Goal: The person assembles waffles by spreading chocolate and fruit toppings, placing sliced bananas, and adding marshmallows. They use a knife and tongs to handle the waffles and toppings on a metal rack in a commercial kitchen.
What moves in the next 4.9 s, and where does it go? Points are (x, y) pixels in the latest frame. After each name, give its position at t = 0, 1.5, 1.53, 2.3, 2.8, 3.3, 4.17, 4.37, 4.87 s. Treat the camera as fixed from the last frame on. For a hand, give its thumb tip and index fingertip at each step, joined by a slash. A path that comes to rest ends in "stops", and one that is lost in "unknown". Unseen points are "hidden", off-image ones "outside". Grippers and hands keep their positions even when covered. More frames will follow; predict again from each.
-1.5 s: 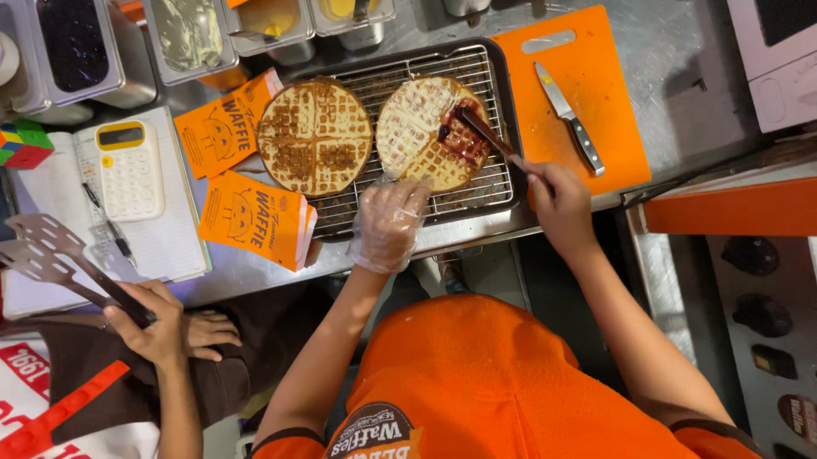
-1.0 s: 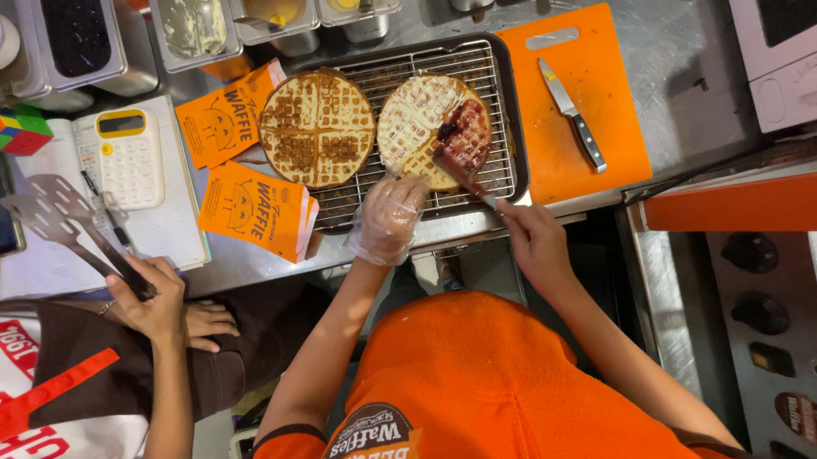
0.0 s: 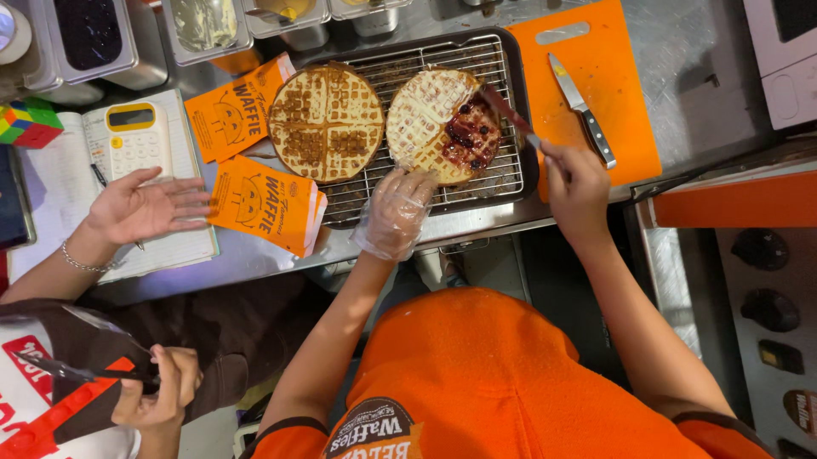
waffle with cream and berry jam: (443, 128) (443, 128) (443, 128) (454, 126) (471, 143) (485, 146) (465, 159) stops
jam-covered spreading spatula: (516, 121) (462, 188) (468, 189) (522, 194) (542, 204) (573, 194) (119, 46) hidden hidden
left hand: (428, 195)/(436, 177) (418, 190)/(422, 183) (418, 190)/(422, 183) (414, 57)/(402, 110) (426, 62)/(467, 98) (474, 157)/(494, 133) (408, 191)/(405, 153) (304, 275)/(289, 229) (108, 320)/(125, 288)
right hand: (546, 161)/(544, 149) (507, 224)/(495, 202) (514, 222)/(501, 201) (559, 232)/(554, 214) (576, 240)/(573, 224) (601, 243)/(603, 227) (212, 68)/(197, 49) (64, 14)/(56, 5) outside

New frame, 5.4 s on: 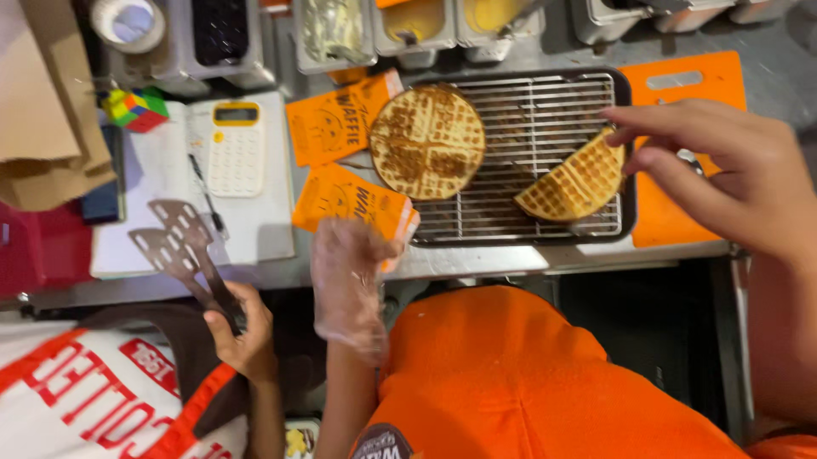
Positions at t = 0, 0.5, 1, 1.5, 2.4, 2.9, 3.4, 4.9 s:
browned round waffle with chocolate spread: (428, 142) (428, 142) (426, 137) (538, 107) (491, 127) (501, 119) (512, 148) (571, 52)
chocolate-covered spreading spatula: (645, 12) (645, 12) (645, 12) (645, 12) (645, 12) (645, 12) (645, 12) outside
left hand: (194, 311)/(218, 283) (204, 233)/(241, 232) (216, 249)/(249, 244) (223, 261)/(253, 249) (427, 144)/(462, 123) (466, 125)/(494, 105) (477, 230)/(461, 207) (556, 20)/outside
right hand: (637, 152)/(612, 111) (710, 262)/(696, 237) (694, 274)/(682, 250) (692, 271)/(681, 250) (697, 273)/(685, 252) (686, 275)/(674, 254) (717, 242)/(711, 223) outside

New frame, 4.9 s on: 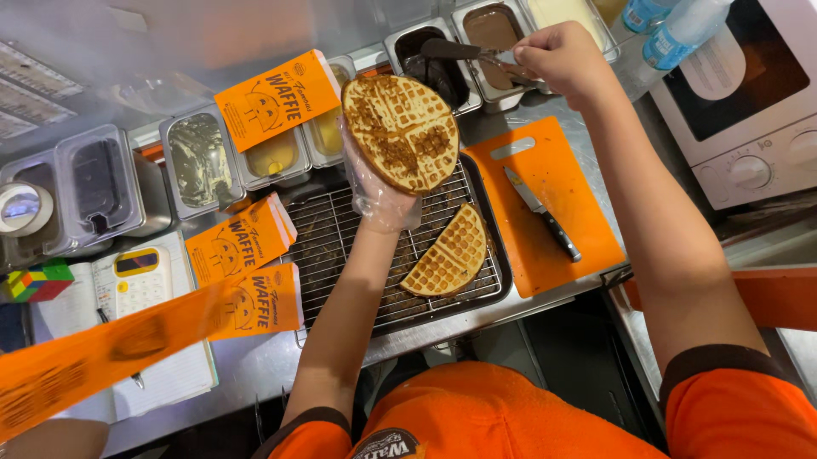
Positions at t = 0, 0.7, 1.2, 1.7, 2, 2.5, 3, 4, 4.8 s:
browned round waffle with chocolate spread: (401, 133) (409, 117) (392, 176) (365, 194) (370, 195) (385, 199) (406, 247) stops
chocolate-covered spreading spatula: (470, 54) (475, 48) (446, 162) (434, 177) (437, 182) (451, 192) (464, 247) (444, 233) (472, 262)
left hand: (336, 130)/(377, 102) (358, 111)/(399, 87) (317, 156)/(367, 130) (293, 182)/(344, 151) (297, 182)/(351, 152) (315, 184)/(367, 162) (377, 221)/(364, 207) (391, 219)/(390, 193) (390, 219)/(390, 193)
right hand: (518, 53)/(514, 59) (526, 55)/(518, 59) (515, 179)/(497, 166) (514, 192)/(503, 187) (523, 196)/(508, 191) (528, 215)/(515, 206) (513, 269)/(505, 254) (486, 258)/(471, 245) (521, 276)/(502, 262)

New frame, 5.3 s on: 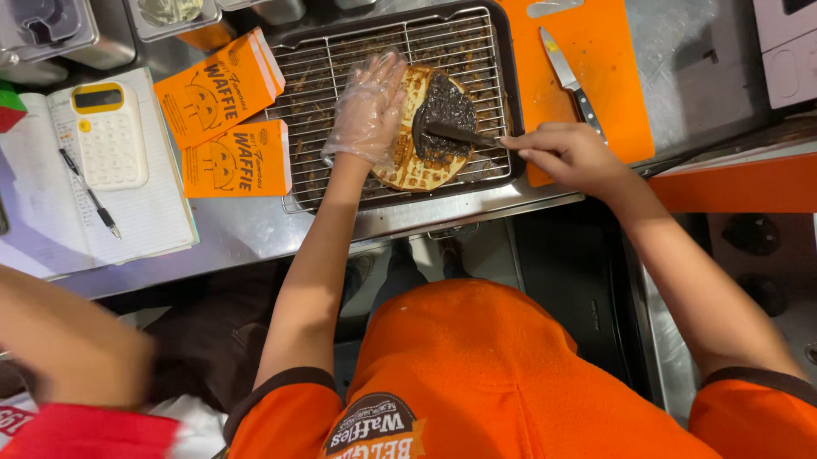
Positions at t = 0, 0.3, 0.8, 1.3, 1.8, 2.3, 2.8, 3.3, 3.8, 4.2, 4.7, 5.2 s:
chocolate-covered spreading spatula: (470, 136) (462, 97) (458, 119) (457, 182) (487, 167) (492, 165) (454, 170) (462, 178) (458, 208) (456, 204) (453, 134) (480, 167)
right hand: (521, 148)/(504, 133) (512, 114)/(495, 99) (506, 133)/(490, 124) (514, 194)/(492, 182) (525, 207)/(506, 182) (532, 217)/(517, 189) (505, 208)/(485, 181) (516, 211)/(496, 188) (510, 243)/(496, 217) (505, 239)/(489, 215) (514, 155)/(484, 135) (524, 208)/(507, 181)

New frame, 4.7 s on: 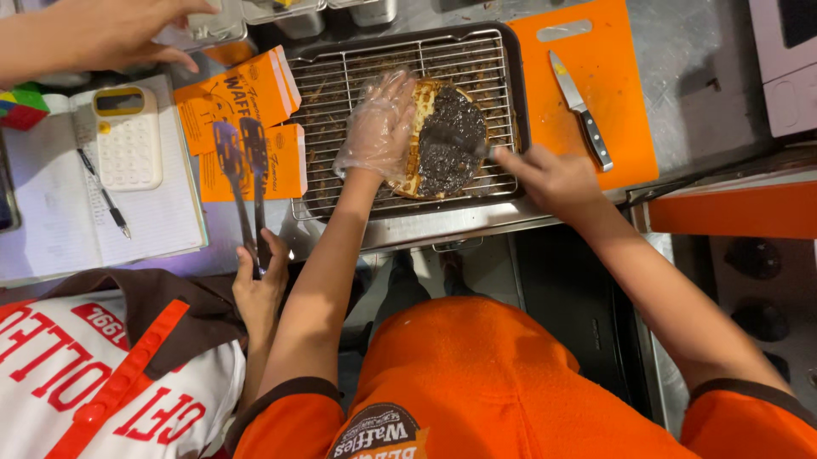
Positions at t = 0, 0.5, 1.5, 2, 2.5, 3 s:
chocolate-covered spreading spatula: (465, 144) (490, 177) hidden hidden hidden hidden
left hand: (411, 105)/(412, 80) (410, 107)/(411, 78) (412, 107)/(412, 82) (354, 160)/(380, 139) (427, 206)/(501, 217) (377, 261)/(440, 248)
right hand: (525, 167)/(496, 146) (533, 219)/(517, 192) outside outside (521, 231)/(520, 224) (534, 252)/(525, 247)

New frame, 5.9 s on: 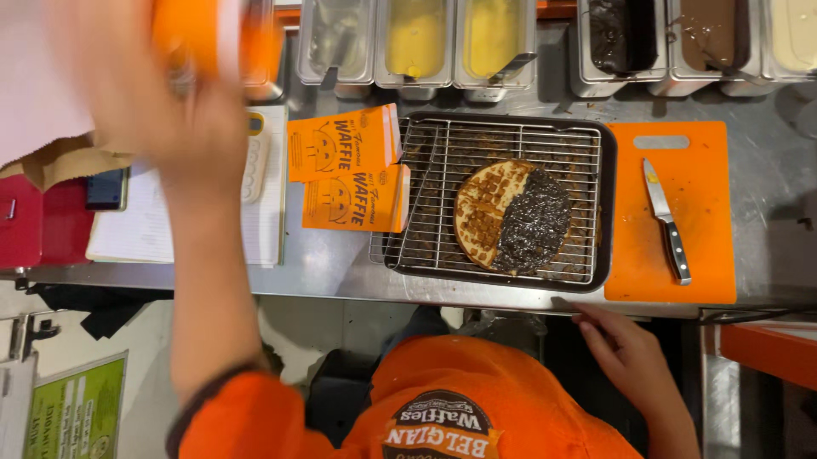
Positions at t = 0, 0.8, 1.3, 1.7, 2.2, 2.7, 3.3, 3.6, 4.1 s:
clear plastic tub of brown crumbs: hidden outside outside outside (814, 209) (812, 201) (806, 220) outside outside
left hand: (242, 17)/outside (409, 169)/(405, 141) unknown
right hand: (586, 328)/(582, 305) (735, 323)/(731, 313) outside outside outside outside/(813, 256) outside/(795, 255) outside outside

